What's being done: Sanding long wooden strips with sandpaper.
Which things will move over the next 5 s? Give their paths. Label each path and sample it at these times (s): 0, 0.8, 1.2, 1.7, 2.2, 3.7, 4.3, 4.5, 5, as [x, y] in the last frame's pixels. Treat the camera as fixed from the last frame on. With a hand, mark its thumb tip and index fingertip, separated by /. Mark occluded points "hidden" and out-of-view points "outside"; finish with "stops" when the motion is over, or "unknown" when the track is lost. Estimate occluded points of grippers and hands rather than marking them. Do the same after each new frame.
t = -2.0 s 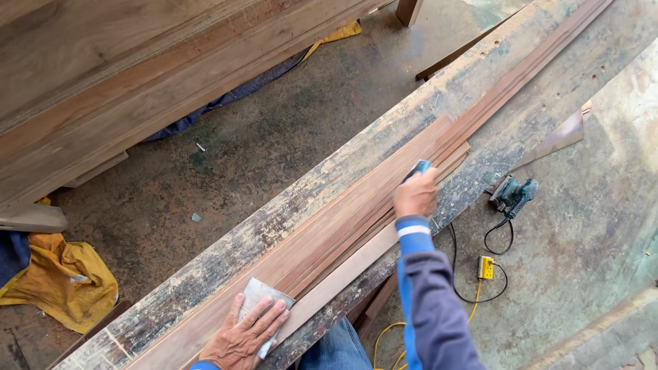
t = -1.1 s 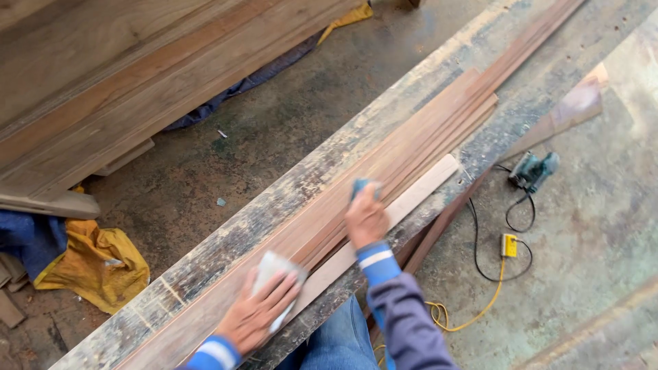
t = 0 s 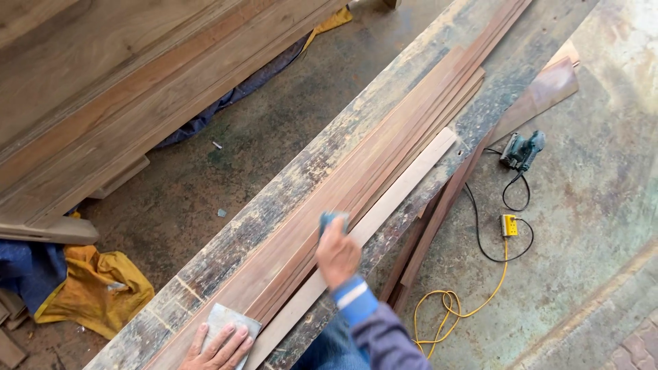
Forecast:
light grey sandpaper sheet: [230, 332] [401, 147] [368, 191] [333, 217] [318, 223] [199, 357] stops
folded blue sandpaper: [333, 223] [428, 100] [427, 101] [427, 98] [422, 93] [300, 274] [282, 291] [344, 211] [332, 223]
left hand: [238, 362]/[249, 338] [414, 175]/[417, 150] [389, 209]/[391, 181] [352, 241]/[360, 209] [339, 242]/[333, 214] [238, 346]/[207, 336] stops
right hand: [333, 220]/[336, 225] [427, 107]/[428, 106] [425, 107]/[427, 105] [425, 106]/[428, 104] [419, 99]/[426, 99] [316, 268]/[302, 270] [303, 283]/[284, 282] [354, 216]/[336, 218] [347, 220]/[330, 220]

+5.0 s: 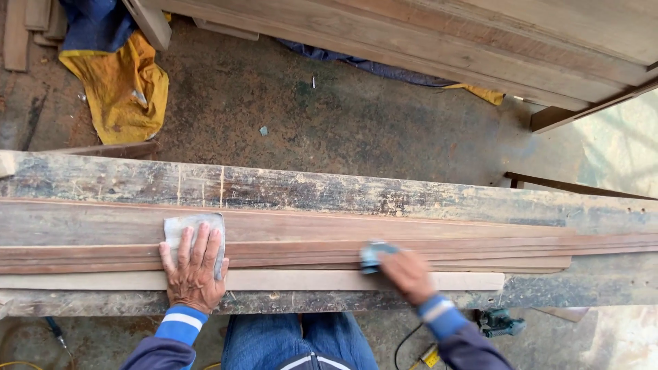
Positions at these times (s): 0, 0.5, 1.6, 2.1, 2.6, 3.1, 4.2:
light grey sandpaper sheet: [195, 238] [196, 244] [162, 243] [54, 222] [51, 220] [52, 223] [379, 250]
folded blue sandpaper: [377, 257] [373, 263] [257, 270] [158, 267] [160, 261] [259, 255] [485, 238]
left hand: [227, 262]/[217, 234] [226, 262]/[218, 235] [179, 262]/[171, 231] [91, 246]/[82, 213] [88, 245]/[78, 211] [90, 246]/[79, 213] [375, 278]/[401, 260]
right hand: [389, 267]/[381, 255] [384, 272]/[378, 260] [269, 285]/[260, 272] [187, 279]/[175, 270] [182, 273]/[172, 262] [272, 265]/[268, 259] [482, 241]/[486, 243]

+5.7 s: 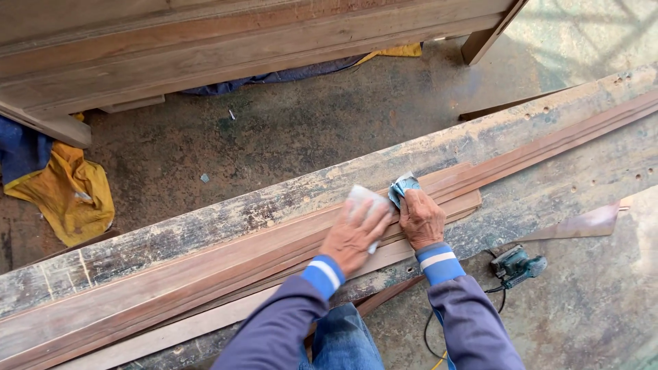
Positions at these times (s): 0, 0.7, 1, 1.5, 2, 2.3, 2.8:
light grey sandpaper sheet: [367, 211] [345, 219] [300, 245] [298, 250] [253, 266] [329, 230] [162, 302]
left hand: [368, 242]/[382, 215] [348, 251]/[363, 224] [313, 274]/[326, 248] [309, 281]/[328, 258] [270, 293]/[284, 267] [331, 270]/[342, 240] [164, 334]/[182, 304]

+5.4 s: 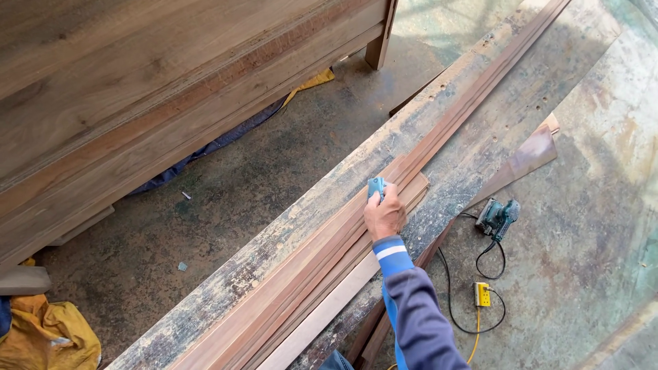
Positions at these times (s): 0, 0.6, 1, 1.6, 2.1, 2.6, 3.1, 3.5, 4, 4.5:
light grey sandpaper sheet: hidden hidden hidden outside outside outside [322, 252] [242, 333] [312, 254] [291, 280]
folded blue sandpaper: [376, 189] [368, 213] [393, 190] [357, 216] [330, 222] [329, 229] [378, 183] stops
right hand: [375, 198]/[376, 200] [371, 214]/[368, 216] [395, 192]/[393, 195] [358, 218]/[358, 221] [322, 228]/[325, 235] [329, 236]/[332, 242] [374, 188]/[381, 196] [376, 187]/[381, 193] stops

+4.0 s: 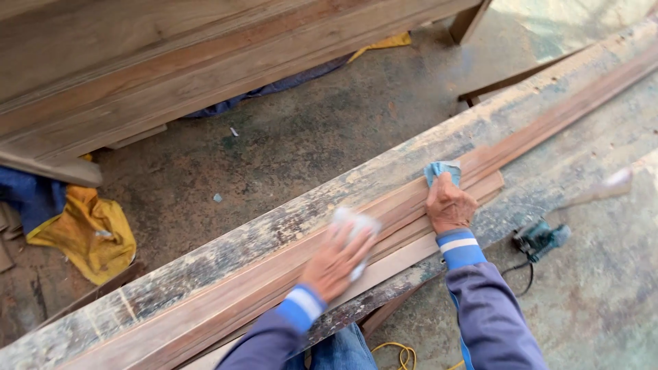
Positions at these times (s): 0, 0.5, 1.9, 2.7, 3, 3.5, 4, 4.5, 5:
light grey sandpaper sheet: [354, 234] [326, 254] [151, 360] outside outside outside outside outside outside
folded blue sandpaper: [442, 174] [443, 175] [289, 257] [288, 254] [285, 254] [221, 346] [187, 369] outside outside
left hand: [360, 261]/[373, 234] [344, 284]/[350, 251] outside/[166, 368] outside outside outside outside outside outside
right hand: [436, 180]/[441, 187] [438, 179]/[443, 185] [288, 262]/[293, 270] [287, 260]/[295, 267] [284, 260]/[294, 265] [235, 352]/[215, 345] [207, 367]/[179, 367] outside outside

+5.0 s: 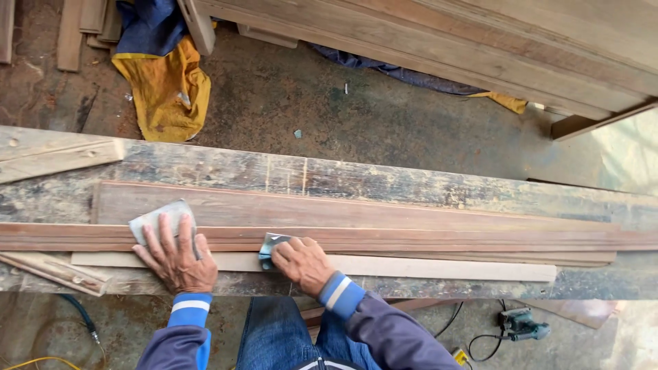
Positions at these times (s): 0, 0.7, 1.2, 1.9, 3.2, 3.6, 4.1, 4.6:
light grey sandpaper sheet: [164, 228] [173, 228] [169, 226] [168, 230] [155, 217] [79, 203] [76, 200] [74, 200]
folded blue sandpaper: [273, 251] [376, 251] [341, 250] [375, 250] [230, 246] [228, 253] [274, 253] [319, 250]
left hand: [202, 234]/[187, 214] [207, 237]/[194, 217] [204, 238]/[190, 218] [203, 237]/[188, 218] [184, 229]/[171, 205] [116, 221]/[104, 192] stops
right hand: [287, 262]/[274, 252] [389, 260]/[380, 245] [352, 256]/[344, 248] [387, 260]/[379, 246] [247, 260]/[231, 243] [246, 265]/[231, 251] [283, 260]/[270, 246] [317, 259]/[304, 248]

